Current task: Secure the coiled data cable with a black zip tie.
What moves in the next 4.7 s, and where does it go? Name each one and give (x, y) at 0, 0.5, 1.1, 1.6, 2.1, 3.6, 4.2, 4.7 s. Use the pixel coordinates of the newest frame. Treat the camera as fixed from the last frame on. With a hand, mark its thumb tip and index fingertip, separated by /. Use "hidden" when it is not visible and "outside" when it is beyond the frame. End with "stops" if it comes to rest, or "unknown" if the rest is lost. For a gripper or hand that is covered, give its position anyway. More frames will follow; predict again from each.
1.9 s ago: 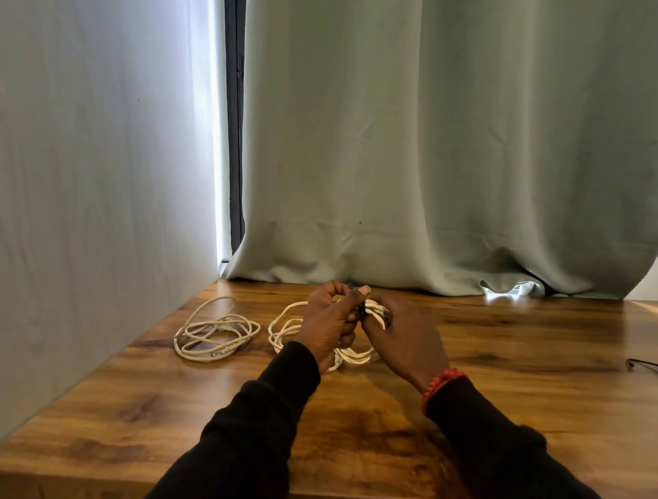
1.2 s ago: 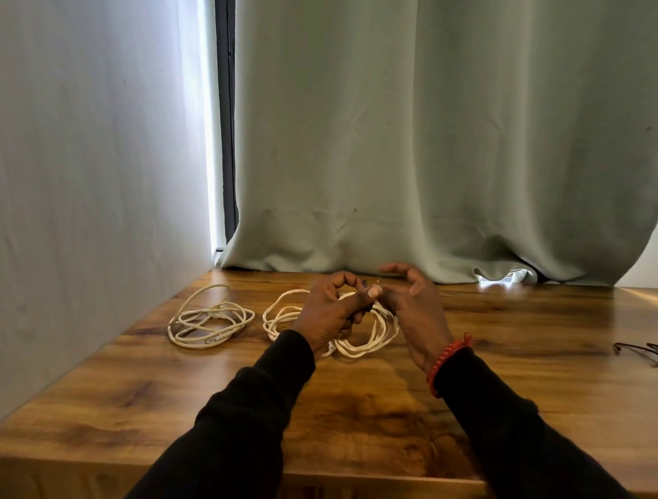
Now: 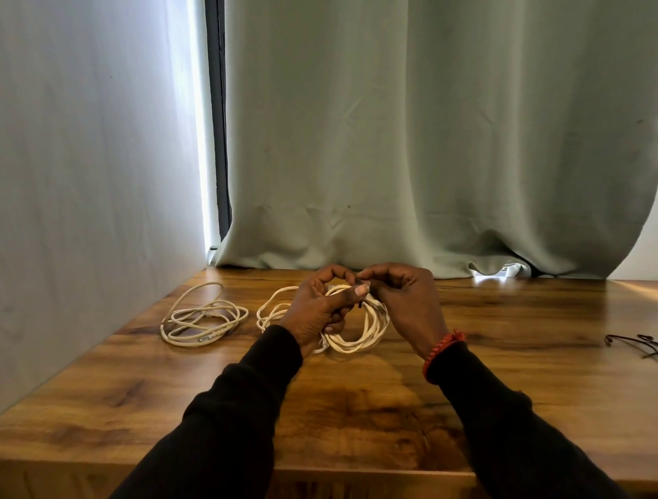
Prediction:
coiled white data cable: (357, 320) (356, 322) (355, 321) (361, 320) (375, 315) (368, 323) (366, 319) (359, 311)
black zip tie: (363, 284) (364, 289) (368, 285) (371, 281) (385, 289) (371, 295) (369, 289) (361, 283)
left hand: (367, 291)/(358, 286) (367, 292)/(356, 286) (366, 298)/(356, 286) (376, 291)/(378, 284) (386, 305)/(390, 286) (371, 306)/(378, 290) (370, 301)/(374, 286) (366, 296)/(370, 282)
right hand: (367, 282)/(362, 276) (366, 284)/(361, 276) (363, 282)/(355, 280) (384, 262)/(376, 263) (405, 252)/(397, 249) (381, 290)/(376, 282) (379, 279)/(377, 274) (369, 282)/(369, 280)

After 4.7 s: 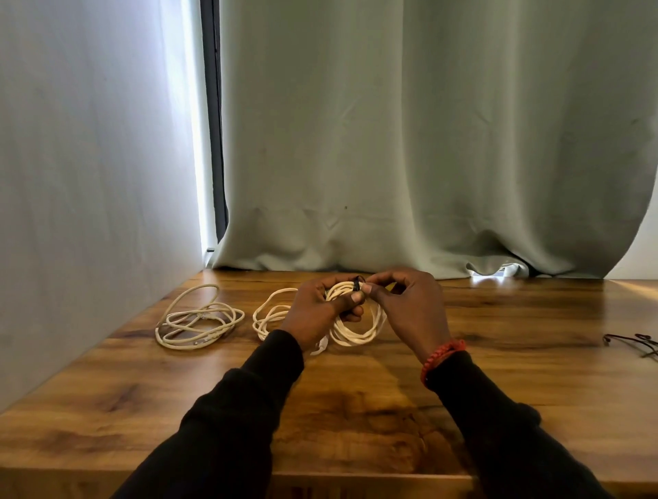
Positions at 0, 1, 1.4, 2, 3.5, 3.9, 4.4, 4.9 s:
coiled white data cable: (356, 313) (362, 316) (358, 315) (355, 313) (367, 325) (369, 330) (367, 323) (360, 325)
black zip tie: (357, 284) (366, 286) (362, 285) (355, 283) (367, 294) (371, 300) (368, 292) (364, 295)
left hand: (362, 297)/(366, 283) (371, 300)/(370, 282) (367, 298)/(367, 282) (360, 294)/(362, 280) (368, 307)/(372, 292) (371, 312)/(377, 299) (369, 304)/(372, 292) (368, 305)/(369, 293)
right hand: (365, 283)/(366, 281) (376, 276)/(376, 266) (373, 279)/(373, 275) (369, 292)/(362, 274) (379, 291)/(371, 283) (380, 297)/(378, 293) (375, 292)/(376, 283) (373, 302)/(365, 295)

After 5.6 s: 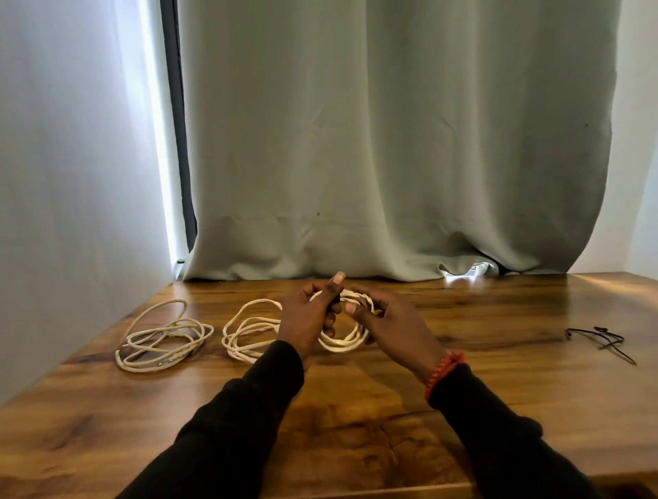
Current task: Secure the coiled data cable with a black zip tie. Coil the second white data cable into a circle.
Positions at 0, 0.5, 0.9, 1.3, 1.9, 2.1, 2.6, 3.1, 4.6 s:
coiled white data cable: (343, 321) (380, 316) (375, 313) (401, 317) (441, 322) stops
black zip tie: (359, 296) (377, 289) (371, 290) (396, 294) (438, 306) (436, 313) (439, 311) (438, 310) hidden
left hand: (338, 275)/(341, 292) (354, 268)/(362, 284) (350, 270)/(367, 291) (372, 271)/(388, 295) (427, 317)/(420, 305) (428, 323)/(420, 311) (428, 310)/(414, 292) (443, 330)/(435, 302) (333, 314)/(334, 314)
right hand: (350, 298)/(344, 285) (398, 299)/(390, 287) (385, 307)/(387, 282) (409, 316)/(408, 290) (449, 311)/(447, 312) (444, 315)/(446, 316) (466, 290)/(460, 308) (552, 326)/(565, 322) (374, 330)/(365, 329)

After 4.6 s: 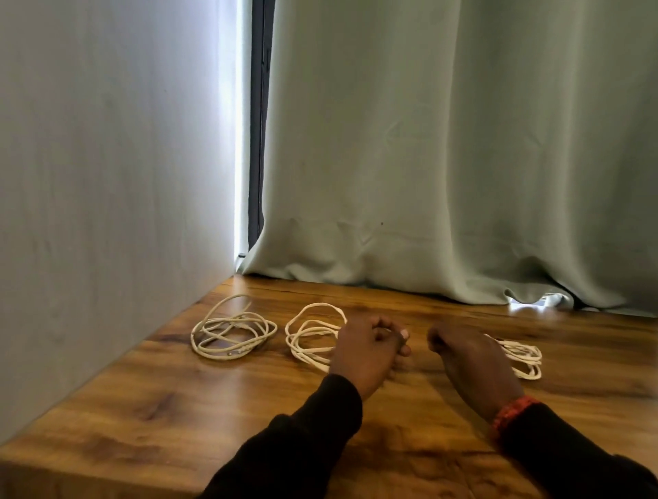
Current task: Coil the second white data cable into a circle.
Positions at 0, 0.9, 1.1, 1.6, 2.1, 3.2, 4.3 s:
white data cable with clear plugs: (316, 337) (327, 341) (329, 341) (336, 343) (348, 344) (358, 359) (367, 356)
left hand: (404, 331)/(404, 331) (302, 332)/(303, 322) (298, 329)/(298, 319) (303, 294)/(302, 277) (314, 302)/(310, 287) (300, 302)/(285, 275) (324, 268)/(341, 266)
right hand: (441, 353)/(435, 351) (588, 372)/(602, 369) (544, 314)/(538, 318) (339, 325)/(351, 317) (373, 289)/(370, 285) (390, 287)/(381, 283) (327, 327)/(336, 336)

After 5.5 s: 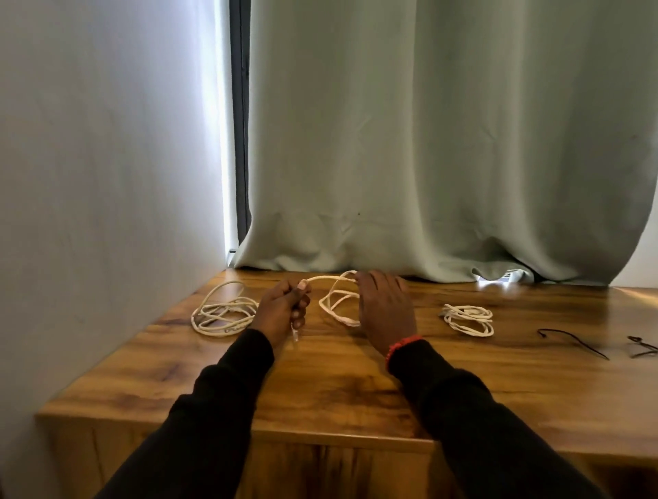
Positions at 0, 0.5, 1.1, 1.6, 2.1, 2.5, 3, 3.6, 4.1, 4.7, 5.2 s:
white data cable with clear plugs: (337, 300) (343, 313) (330, 317) (378, 312) (335, 343) (341, 344) (362, 284) (332, 321) (318, 340) (339, 369) (367, 307)
left hand: (304, 284)/(307, 293) (306, 279)/(295, 299) (284, 257)/(308, 254) (273, 237)/(292, 232) (326, 254)/(343, 258) (336, 274)/(336, 290) (288, 262)/(291, 279) (280, 261)/(275, 282) (279, 256)/(300, 268) (317, 281)/(333, 296) (314, 277)/(299, 292)
right hand: (370, 293)/(361, 280) (371, 283)/(368, 281) (357, 300)/(361, 295) (382, 253)/(376, 247) (336, 285)/(333, 284) (354, 317)/(355, 297) (376, 250)/(376, 257) (349, 300)/(347, 290) (328, 321)/(330, 315) (314, 299)/(325, 294) (389, 290)/(390, 292)

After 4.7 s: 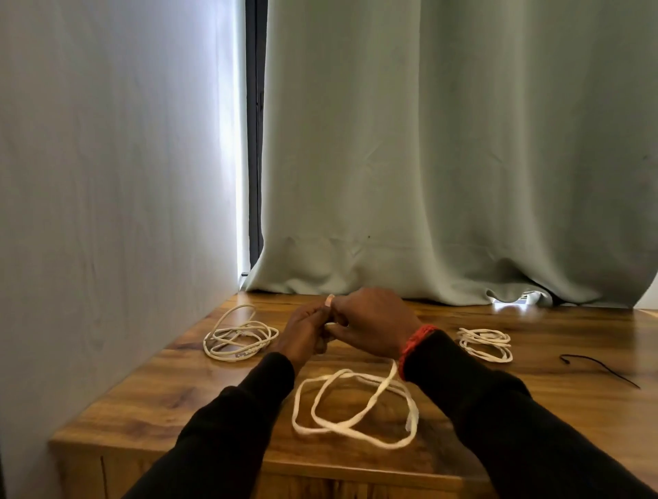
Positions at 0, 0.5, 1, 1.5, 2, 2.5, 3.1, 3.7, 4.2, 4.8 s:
white data cable with clear plugs: (352, 396) (379, 332) (367, 304) (348, 332) (330, 323) (313, 325) (315, 318) (331, 358) (339, 325) (310, 318)
left hand: (328, 304)/(344, 320) (326, 300)/(311, 316) (281, 279)/(278, 295) (318, 292)/(306, 316) (285, 279)/(282, 307) (279, 287)/(284, 303) (297, 283)/(303, 300) (335, 298)/(338, 320) (352, 327)/(334, 347) (290, 279)/(284, 308)
right hand: (325, 323)/(336, 317) (401, 314)/(402, 315) (420, 317)/(430, 314) (353, 305)/(342, 286) (364, 327)/(363, 319) (334, 360)/(333, 346) (339, 347)/(333, 333) (326, 343)/(325, 336) (384, 318)/(376, 304) (341, 348)/(347, 338)

